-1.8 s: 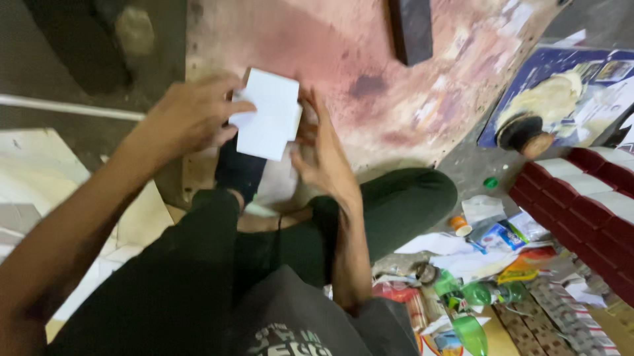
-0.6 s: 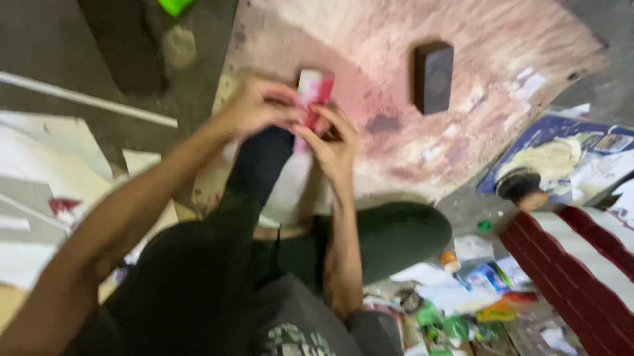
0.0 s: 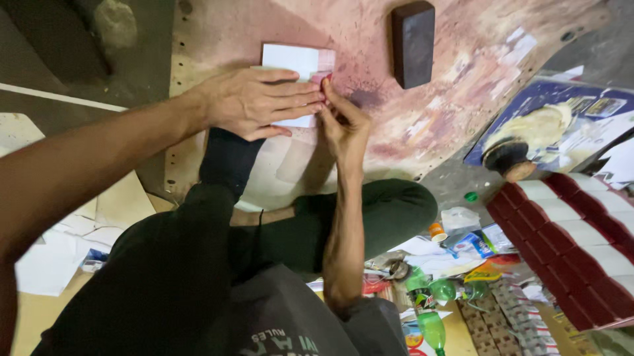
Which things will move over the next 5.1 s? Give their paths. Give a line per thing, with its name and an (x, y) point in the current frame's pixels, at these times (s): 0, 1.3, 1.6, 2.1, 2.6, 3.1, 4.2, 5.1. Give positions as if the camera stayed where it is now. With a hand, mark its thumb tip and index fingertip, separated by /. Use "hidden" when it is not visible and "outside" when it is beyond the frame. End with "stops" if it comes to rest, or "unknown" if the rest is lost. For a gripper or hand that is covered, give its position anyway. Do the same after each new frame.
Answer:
stack of red and white carton blanks: (297, 84) (302, 82) (311, 86) (309, 75) (307, 76) (304, 80) (292, 79) (284, 101)
dark rectangular block: (413, 44) (413, 44) (413, 44) (413, 44) (413, 44) (413, 44) (346, 65) (429, 28)
left hand: (288, 133)/(321, 107) (301, 129)/(336, 104) (308, 128)/(350, 76) (302, 125)/(341, 75) (310, 123)/(345, 71) (309, 123)/(346, 71) (297, 128)/(293, 57) (282, 101)/(284, 84)
right hand: (316, 105)/(327, 77) (359, 88)/(365, 71) (326, 123)/(338, 95) (331, 92)/(344, 76) (303, 131)/(329, 98) (359, 30)/(403, 11) (340, 75)/(368, 56) (300, 113)/(306, 83)

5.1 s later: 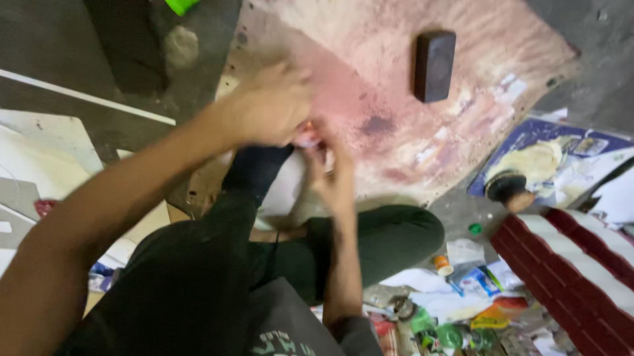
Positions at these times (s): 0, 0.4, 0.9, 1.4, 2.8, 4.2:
stack of red and white carton blanks: (305, 129) (332, 112) (339, 125) (292, 133) (303, 111) (298, 110)
left hand: (304, 128)/(307, 114) (323, 123)/(323, 92) (318, 119)/(330, 108) (254, 146)/(280, 131) (309, 133)/(301, 98) (289, 121)/(290, 111)
right hand: (319, 140)/(327, 113) (343, 117)/(359, 99) (339, 139)/(378, 124) (293, 171)/(333, 128) (310, 154)/(319, 147) (289, 133)/(305, 107)

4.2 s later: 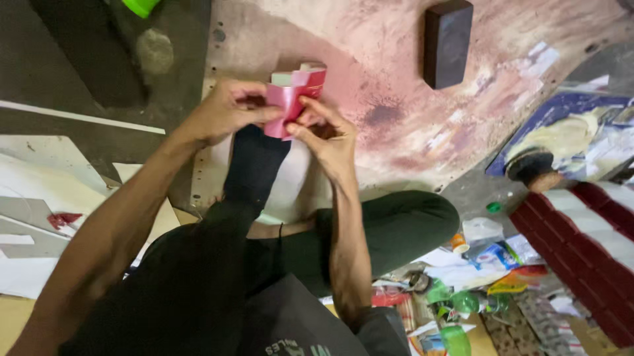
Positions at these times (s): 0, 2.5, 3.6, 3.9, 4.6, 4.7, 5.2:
stack of red and white carton blanks: (294, 101) (337, 110) (316, 88) (321, 86) stops
dark rectangular block: (448, 44) (448, 44) (448, 44) (425, 60) (380, 90) (368, 92) (382, 86)
left hand: (285, 116)/(286, 102) (341, 102)/(332, 90) (309, 154)/(333, 107) (313, 150)/(331, 109) (310, 147)/(319, 101) (310, 145)/(317, 102) (297, 139)/(304, 98)
right hand: (287, 128)/(301, 97) (371, 101)/(369, 101) (379, 67)/(410, 60) (429, 30)/(475, 16) (365, 92)/(396, 72) (354, 88)/(388, 71) (358, 96)/(391, 75)

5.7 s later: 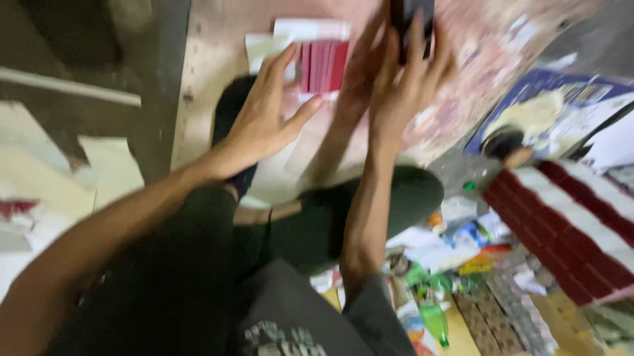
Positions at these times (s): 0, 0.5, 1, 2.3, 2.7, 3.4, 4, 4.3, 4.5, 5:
stack of red and white carton blanks: (309, 59) (277, 92) (272, 109) (307, 72) (300, 84) (309, 72) (284, 71) (301, 69) (312, 73) (316, 75)
left hand: (318, 102)/(294, 43) (275, 122)/(284, 104) (235, 119)/(253, 102) (283, 113)/(291, 69) (294, 95)/(278, 39) (282, 69)/(269, 36) (270, 86)/(272, 68) (290, 85)/(281, 76) (318, 92)/(308, 79) (324, 85)/(311, 69)
right hand: (373, 51)/(398, 33) (299, 124)/(304, 104) (288, 150)/(305, 85) (335, 90)/(341, 86) (331, 127)/(343, 119) (336, 97)/(335, 92) (272, 101)/(294, 69) (305, 99)/(318, 71) (324, 106)/(335, 73) (442, 110)/(471, 91)

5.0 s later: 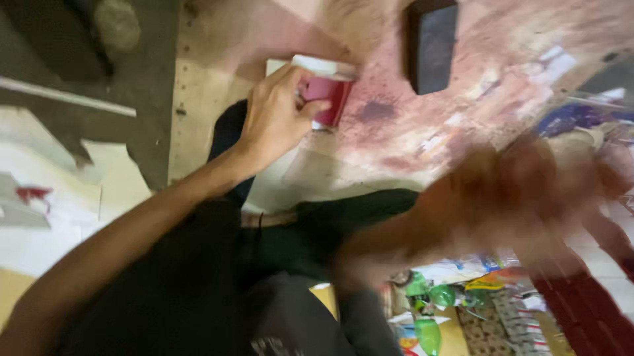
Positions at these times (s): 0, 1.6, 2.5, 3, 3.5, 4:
stack of red and white carton blanks: (317, 93) (329, 91) (315, 85) (320, 83) (316, 80) (314, 80)
dark rectangular block: (432, 46) (432, 46) (432, 46) (439, 44) (369, 76) (355, 89)
left hand: (326, 103)/(312, 85) (338, 104)/(323, 74) (298, 153)/(328, 107) (303, 150)/(318, 103) (302, 145)/(320, 101) (299, 141)/(307, 89)
right hand: (445, 152)/(479, 138) (327, 104)/(331, 102) (398, 108)/(423, 113) (414, 46)/(459, 31) (360, 84)/(394, 69) (353, 89)/(389, 71)

